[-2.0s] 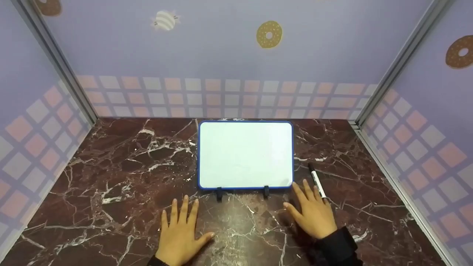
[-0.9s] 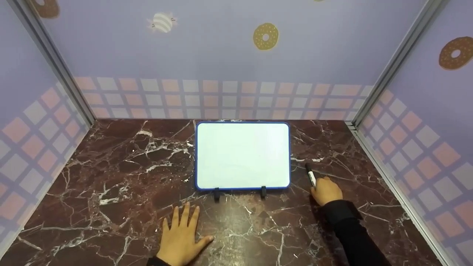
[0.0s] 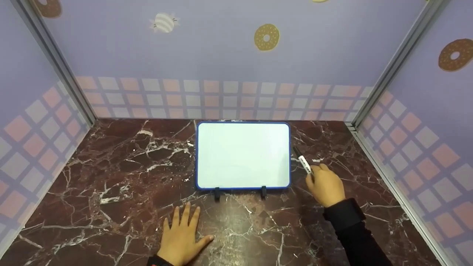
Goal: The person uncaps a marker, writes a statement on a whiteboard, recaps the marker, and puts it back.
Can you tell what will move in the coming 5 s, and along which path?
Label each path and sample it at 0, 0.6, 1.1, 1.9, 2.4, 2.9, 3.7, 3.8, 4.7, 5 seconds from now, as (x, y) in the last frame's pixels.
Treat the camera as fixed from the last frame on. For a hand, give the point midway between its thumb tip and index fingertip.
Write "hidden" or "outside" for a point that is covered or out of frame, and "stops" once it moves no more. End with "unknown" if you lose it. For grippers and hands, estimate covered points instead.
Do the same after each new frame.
white-barreled whiteboard marker: (306, 166) (278, 172) (259, 185) (249, 190) (244, 193) (241, 197) stops
black marker cap: (297, 151) (266, 158) (244, 175) (233, 182) (229, 186) (225, 192) (224, 195) stops
right hand: (308, 170) (282, 176) (263, 187) (253, 191) (249, 194) (244, 196) stops

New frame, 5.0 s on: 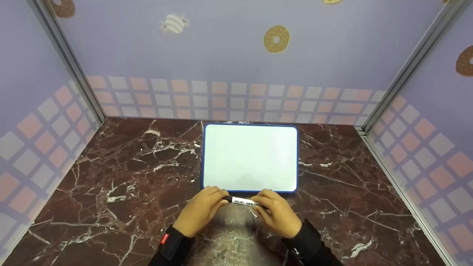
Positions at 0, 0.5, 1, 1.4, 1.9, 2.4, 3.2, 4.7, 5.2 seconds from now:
white-barreled whiteboard marker: (245, 202) (244, 202) (267, 190) (261, 189) (261, 190) (259, 191) (258, 193) (257, 198) (256, 197)
black marker cap: (228, 199) (227, 198) (174, 179) (189, 184) (189, 187) (181, 194) (180, 197) stops
left hand: (226, 197) (226, 196) (178, 178) (188, 182) (189, 184) (180, 191) (179, 191) (242, 190) (240, 189)
right hand: (247, 201) (248, 201) (270, 192) (265, 190) (264, 191) (263, 192) (262, 194) (255, 198) (257, 194)

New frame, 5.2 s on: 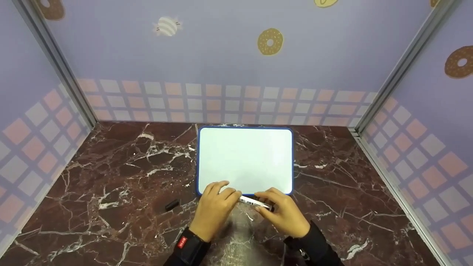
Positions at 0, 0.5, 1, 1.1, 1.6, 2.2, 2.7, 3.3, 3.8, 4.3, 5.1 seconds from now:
white-barreled whiteboard marker: (252, 202) (251, 199) (259, 200) (259, 201) (262, 205) (263, 203) (263, 203) (267, 200) (268, 180) (258, 165) (241, 157)
left hand: (236, 194) (237, 194) (246, 199) (247, 200) (252, 203) (241, 193) (206, 163) (199, 162) unknown
right hand: (253, 199) (268, 187) (252, 201) (252, 203) (252, 204) (254, 202) (254, 202) (258, 199) (259, 179) (248, 162) (231, 154)

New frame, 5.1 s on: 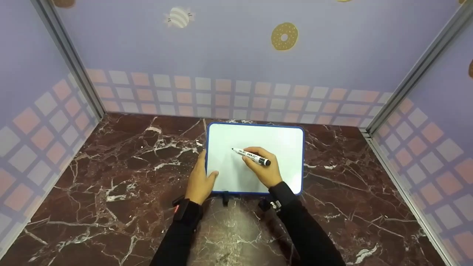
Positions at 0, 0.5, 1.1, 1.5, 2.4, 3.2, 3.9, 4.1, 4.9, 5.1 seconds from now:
white-barreled whiteboard marker: (251, 155) (244, 151) (241, 149) (240, 149) (240, 156) (242, 158) (241, 155) (241, 155) (246, 155) (246, 155)
right hand: (241, 152) (235, 147) (232, 145) (232, 145) (231, 152) (232, 154) (231, 151) (232, 151) (236, 151) (237, 151)

